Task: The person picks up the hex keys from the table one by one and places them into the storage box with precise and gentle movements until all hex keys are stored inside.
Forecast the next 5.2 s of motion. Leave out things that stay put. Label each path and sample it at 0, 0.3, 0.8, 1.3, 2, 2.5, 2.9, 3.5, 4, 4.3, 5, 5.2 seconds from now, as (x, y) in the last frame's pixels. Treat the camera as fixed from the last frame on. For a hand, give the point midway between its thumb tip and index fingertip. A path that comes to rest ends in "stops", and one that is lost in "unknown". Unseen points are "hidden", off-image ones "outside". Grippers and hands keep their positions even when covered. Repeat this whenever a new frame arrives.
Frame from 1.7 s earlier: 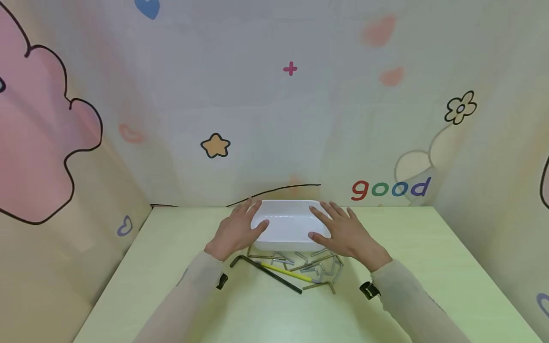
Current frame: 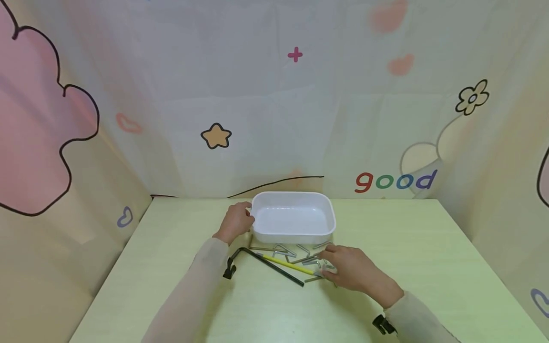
small brass-colored hex key: (316, 278) (316, 278) (316, 278) (316, 278) (316, 278) (316, 279) (316, 280) (318, 278) (319, 264) (321, 250) (316, 212) (313, 204)
right hand: (320, 261) (320, 263) (322, 264) (323, 265) (323, 266) (324, 270) (327, 272) (328, 271) (329, 262) (329, 250) (325, 216) (323, 208)

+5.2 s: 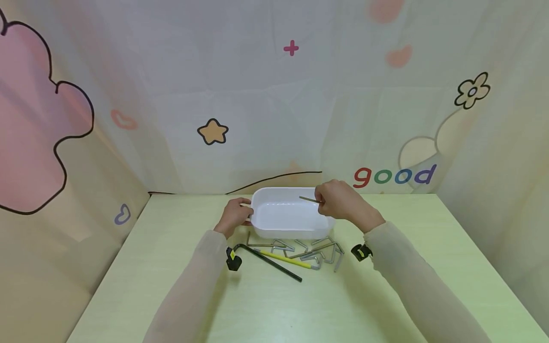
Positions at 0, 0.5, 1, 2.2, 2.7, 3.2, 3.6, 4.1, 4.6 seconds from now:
small brass-colored hex key: (311, 200) (306, 191) (307, 193) (303, 203) (303, 213) stops
right hand: (321, 204) (315, 195) (315, 196) (310, 203) (310, 207) (308, 206) (304, 204) (302, 204) (301, 217)

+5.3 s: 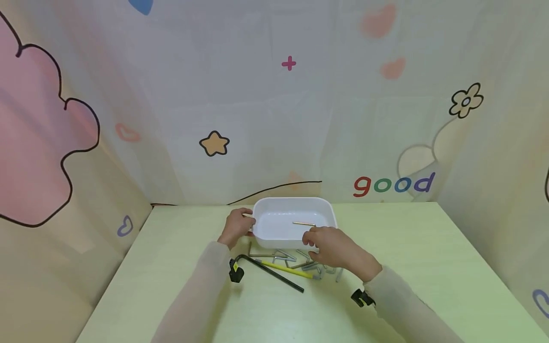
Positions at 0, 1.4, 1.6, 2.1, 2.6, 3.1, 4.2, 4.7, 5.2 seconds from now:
long yellow hex key: (289, 270) (285, 264) (286, 265) (287, 263) (289, 257) (291, 241) (290, 202) (289, 199) (289, 205)
right hand: (308, 245) (306, 264) (307, 264) (311, 264) (312, 259) (311, 244) (311, 209) stops

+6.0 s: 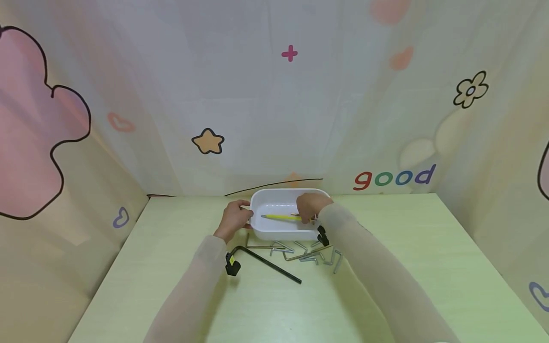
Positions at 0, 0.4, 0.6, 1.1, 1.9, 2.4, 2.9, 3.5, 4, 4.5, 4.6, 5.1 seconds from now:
right hand: (310, 213) (308, 214) (306, 211) (306, 207) (305, 218) (312, 234) (322, 250) (330, 254) stops

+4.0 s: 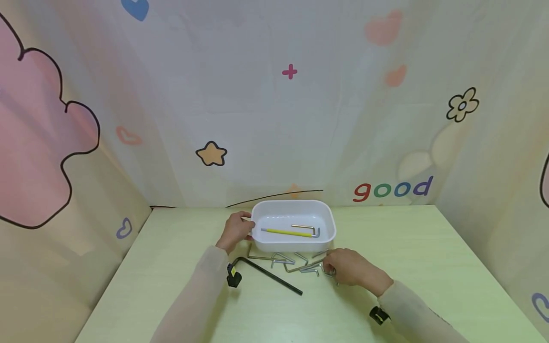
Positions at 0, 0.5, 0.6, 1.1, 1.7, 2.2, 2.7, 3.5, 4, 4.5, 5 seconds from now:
silver hex key: (330, 272) (328, 272) (327, 272) (327, 269) (325, 248) (316, 226) (305, 214) (298, 219) (299, 225) stops
right hand: (332, 267) (334, 265) (333, 265) (330, 265) (324, 245) (316, 225) (306, 213) (298, 212) stops

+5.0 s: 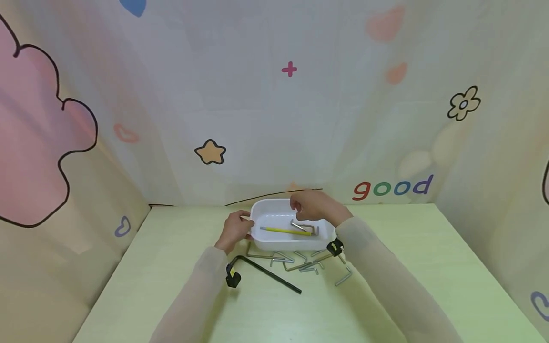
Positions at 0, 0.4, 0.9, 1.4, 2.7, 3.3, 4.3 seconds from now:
small silver hex key: (308, 270) (308, 270) (308, 270) (308, 270) (305, 269) (303, 250) (295, 209)
right hand: (297, 211) (301, 220) (310, 237) (311, 259) (311, 265) (310, 246) (300, 210)

